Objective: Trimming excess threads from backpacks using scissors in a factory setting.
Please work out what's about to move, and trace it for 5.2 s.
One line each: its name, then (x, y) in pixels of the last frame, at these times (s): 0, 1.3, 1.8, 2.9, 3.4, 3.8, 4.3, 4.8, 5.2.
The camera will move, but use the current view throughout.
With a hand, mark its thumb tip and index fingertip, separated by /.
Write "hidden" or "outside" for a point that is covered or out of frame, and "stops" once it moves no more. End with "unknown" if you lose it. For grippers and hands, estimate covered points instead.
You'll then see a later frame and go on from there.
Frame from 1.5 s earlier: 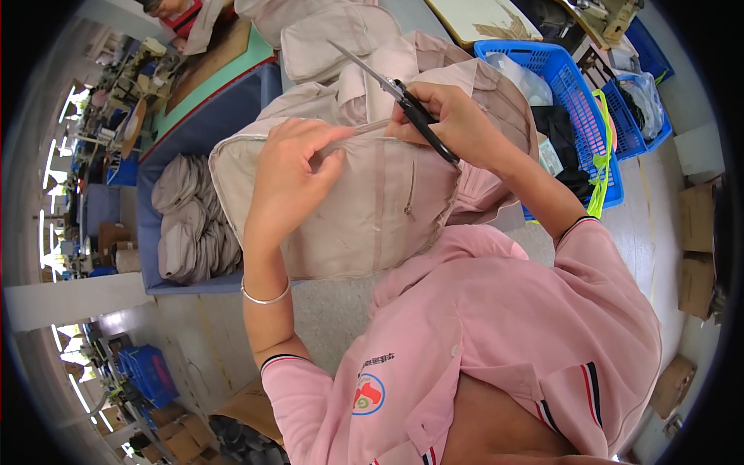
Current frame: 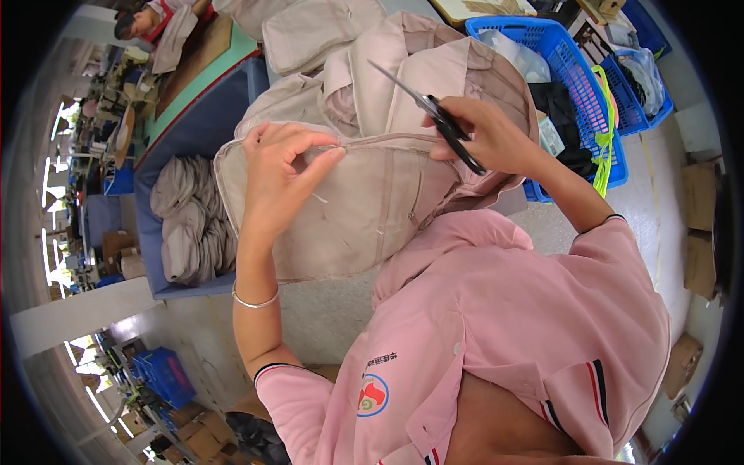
black-handled scissors: (432, 109) (428, 148) (423, 153) (415, 165) (412, 168) (393, 162) (378, 158) (363, 153) (359, 141)
beige backpack: (343, 198) (338, 197) (336, 201) (328, 203) (325, 203) (321, 201) (316, 201) (310, 196) (311, 190)
left hand: (339, 155)/(329, 151) (337, 157)/(330, 158) (331, 167)/(336, 151) (314, 171)/(309, 170) (309, 172)/(306, 171) (301, 168)/(300, 162) (268, 162)/(266, 154) (261, 153)/(264, 133) (232, 228)/(211, 228)
right hand: (437, 155)/(439, 126) (452, 167)/(450, 135) (450, 173)/(451, 144) (430, 199)/(444, 159) (426, 205)/(443, 165) (408, 207)/(426, 159) (395, 201)/(413, 154) (373, 194)/(395, 151) (365, 185)/(390, 148)

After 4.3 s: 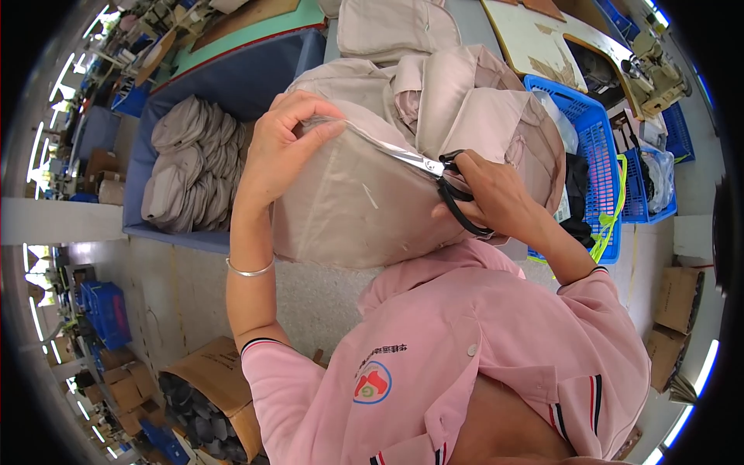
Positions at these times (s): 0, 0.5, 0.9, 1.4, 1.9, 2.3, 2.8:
black-handled scissors: (434, 167) (422, 158) (421, 145) (410, 135) (400, 132) (437, 118) (575, 120)
beige backpack: (365, 186) (361, 179) (356, 174) (358, 182) (352, 184) (335, 200) (390, 168)
left hand: (336, 129)/(336, 120) (334, 116)/(342, 99) (261, 182)/(235, 174) (372, 273)/(370, 270) (369, 269)/(368, 269) (296, 283)/(294, 284) (251, 145)/(248, 137)
right hand: (437, 213)/(464, 176) (420, 199)/(450, 167) (414, 188)/(446, 163) (408, 179)/(437, 141) (395, 171)/(433, 153) (429, 143)/(440, 153) (531, 147)/(532, 115)

